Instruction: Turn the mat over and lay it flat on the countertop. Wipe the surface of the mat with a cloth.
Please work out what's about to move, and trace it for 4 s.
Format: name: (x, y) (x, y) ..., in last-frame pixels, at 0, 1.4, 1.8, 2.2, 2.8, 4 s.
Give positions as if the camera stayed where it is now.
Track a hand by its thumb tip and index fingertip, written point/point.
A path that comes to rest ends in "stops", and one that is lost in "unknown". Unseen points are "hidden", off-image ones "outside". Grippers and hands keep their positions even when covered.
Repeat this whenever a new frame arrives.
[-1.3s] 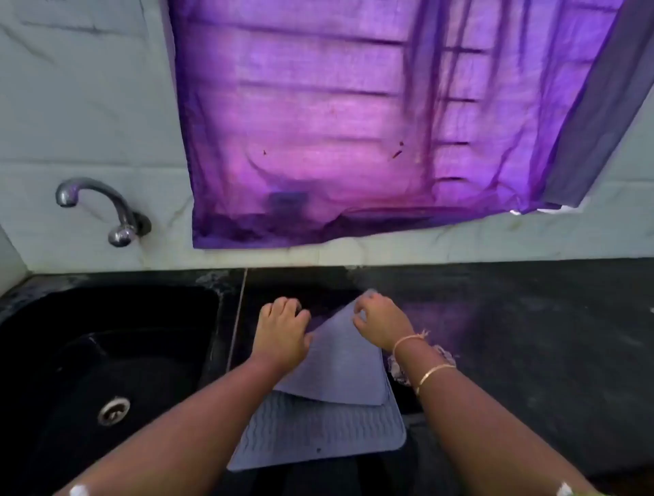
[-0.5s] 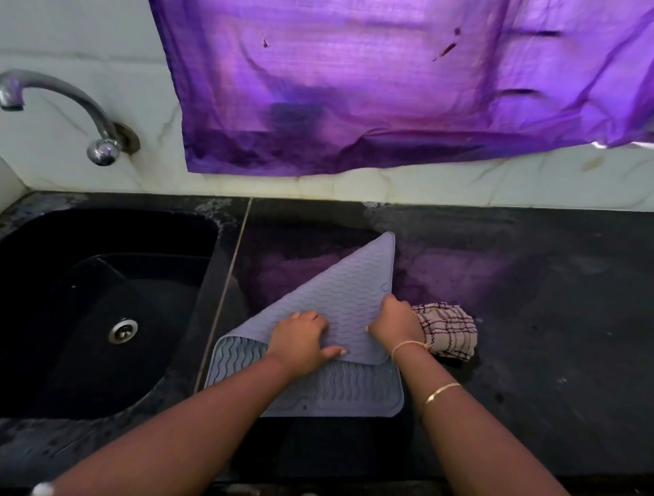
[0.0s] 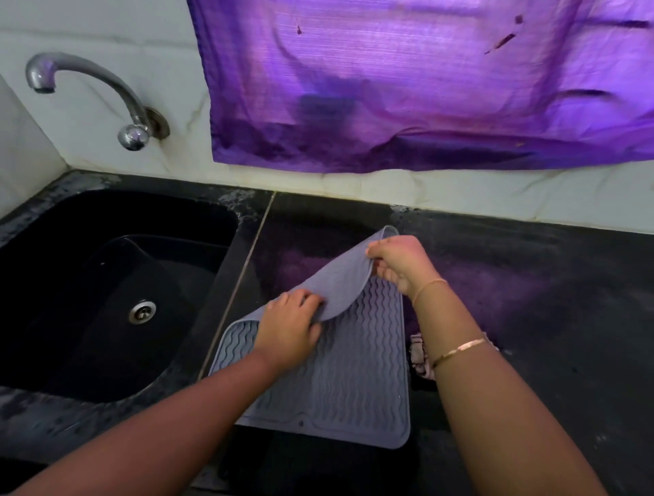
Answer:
grey-purple ribbed silicone mat: (327, 343) (316, 317) stops
pink checkered cloth: (427, 356) (423, 348) (427, 335) (311, 236) (266, 207) (291, 237)
left hand: (316, 320)/(320, 297) (254, 313)/(251, 295) (252, 306)/(250, 294) (232, 280)/(233, 269) (224, 328)/(230, 307) (258, 342)/(253, 284)
right hand: (366, 253)/(365, 245) (412, 349)/(432, 331) (445, 310)/(447, 312) (400, 218)/(391, 205) (321, 199)/(309, 193) (291, 257)/(275, 242)

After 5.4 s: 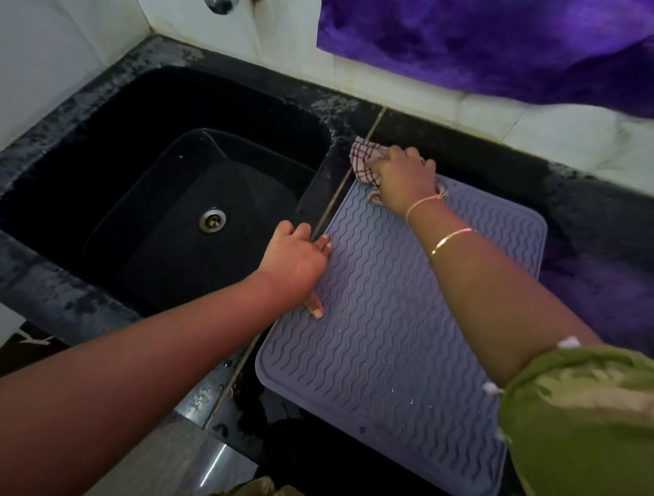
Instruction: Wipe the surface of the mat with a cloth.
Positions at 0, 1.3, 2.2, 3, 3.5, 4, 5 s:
pink checkered cloth: (383, 169) (380, 213) (338, 287) (320, 363) (375, 263) (340, 347) (348, 344)
left hand: (325, 311)/(331, 233) (349, 175)/(378, 167) (356, 194)/(368, 180) (343, 235)/(357, 203) (337, 251)/(352, 212) (339, 249)/(350, 205) (337, 249)/(347, 205)
right hand: (379, 193)/(372, 167) (367, 235)/(351, 209) (343, 304)/(321, 275) (297, 406)/(274, 379) (369, 246)/(357, 224) (309, 389)/(282, 356) (323, 368)/(306, 329)

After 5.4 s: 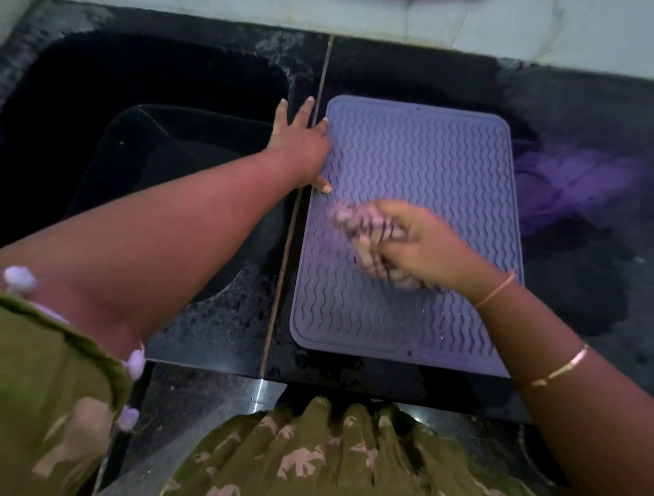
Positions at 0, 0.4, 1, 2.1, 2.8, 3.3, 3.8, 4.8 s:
pink checkered cloth: (378, 241) (369, 159) (378, 117) (373, 152) (369, 151) (365, 227) (368, 229) (361, 301)
left hand: (329, 190)/(324, 136) (331, 166)/(341, 111) (329, 194)/(333, 107) (336, 181)/(338, 97) (330, 215)/(343, 146) (334, 210)/(350, 150) (327, 260)/(343, 173) (324, 278)/(340, 186)
right hand: (369, 245)/(353, 230) (377, 109)/(399, 106) (387, 102)/(390, 77) (364, 166)/(357, 151) (363, 165)/(359, 132) (379, 224)/(358, 205) (354, 254)/(354, 220) (359, 327)/(340, 309)

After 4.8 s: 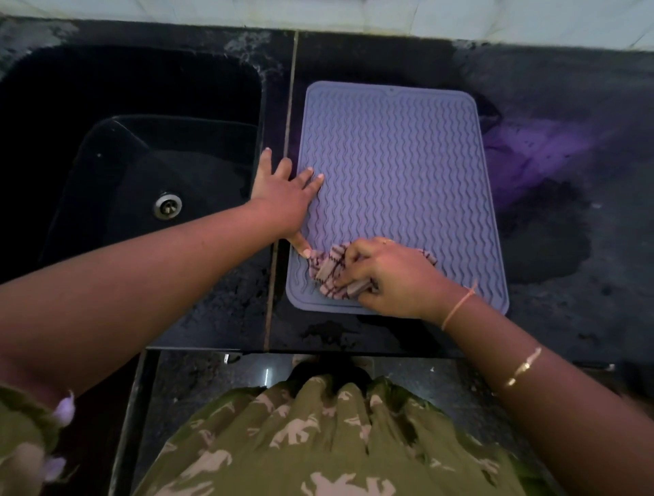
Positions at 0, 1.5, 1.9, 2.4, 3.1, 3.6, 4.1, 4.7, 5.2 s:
pink checkered cloth: (353, 269) (359, 252) (408, 165) (390, 130) (381, 96) (405, 114) (387, 171) (387, 139) (380, 227)
left hand: (316, 255)/(321, 168) (310, 244)/(322, 168) (330, 195)/(331, 158) (352, 195)/(355, 114) (354, 192)/(357, 110) (353, 193)/(358, 109) (354, 191)/(357, 110) (351, 211)/(352, 132) (353, 211)/(355, 135)
right hand: (353, 292)/(334, 279) (371, 264)/(344, 257) (397, 156)/(386, 144) (380, 148)/(377, 126) (376, 114)/(376, 88) (394, 86)/(386, 80) (379, 190)/(368, 169) (380, 149)/(372, 129) (400, 232)/(366, 227)

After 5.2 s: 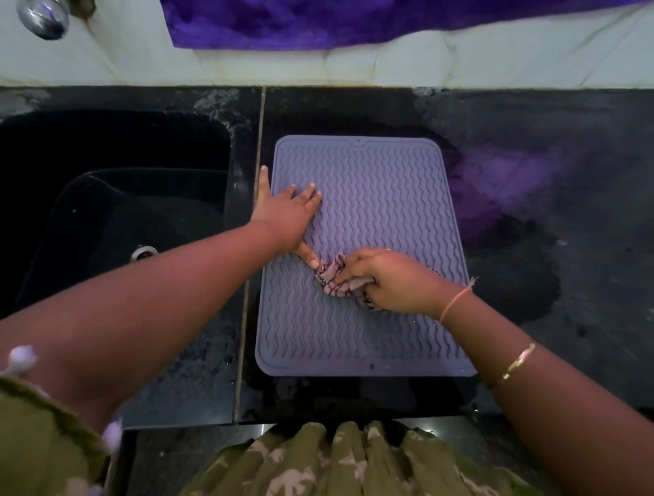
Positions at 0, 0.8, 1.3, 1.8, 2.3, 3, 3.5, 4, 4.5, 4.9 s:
pink checkered cloth: (349, 279) (355, 288) (360, 264) (367, 318) (348, 213) (349, 268) (400, 287) (365, 268) (366, 296) (385, 336)
left hand: (323, 262)/(321, 186) (317, 294)/(315, 209) (317, 293)/(308, 226) (316, 291)/(308, 226) (317, 296)/(312, 229) (318, 296)/(309, 226) (316, 293)/(308, 229) (311, 320)/(307, 239) stops
right hand: (369, 284)/(335, 279) (359, 296)/(332, 271) (349, 245)/(336, 225) (358, 310)/(339, 301) (360, 208)/(345, 181) (334, 278)/(339, 240) (388, 286)/(370, 270) (345, 278)/(333, 254) (357, 300)/(333, 284) (369, 360)/(349, 347)

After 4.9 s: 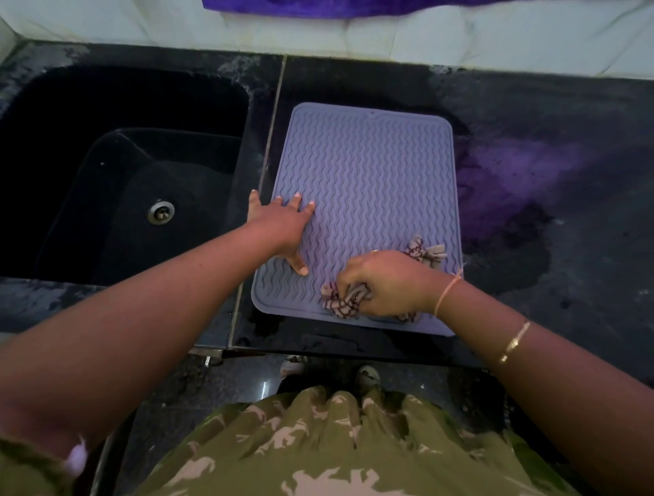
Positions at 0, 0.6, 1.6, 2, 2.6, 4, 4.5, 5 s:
pink checkered cloth: (373, 286) (380, 282) (378, 143) (378, 129) (368, 160) (382, 198) (377, 191) (388, 277)
left hand: (306, 271)/(310, 195) (307, 275)/(312, 200) (316, 220)/(337, 150) (317, 204)/(338, 148) (322, 190)/(340, 149) (318, 192)/(339, 143) (333, 244)/(339, 183) (330, 250)/(337, 177)
right hand: (355, 306)/(339, 294) (365, 278)/(351, 267) (398, 100)/(421, 84) (368, 119)/(382, 101) (363, 152)/(370, 147) (365, 216)/(361, 190) (370, 192)/(363, 172) (380, 302)/(356, 282)

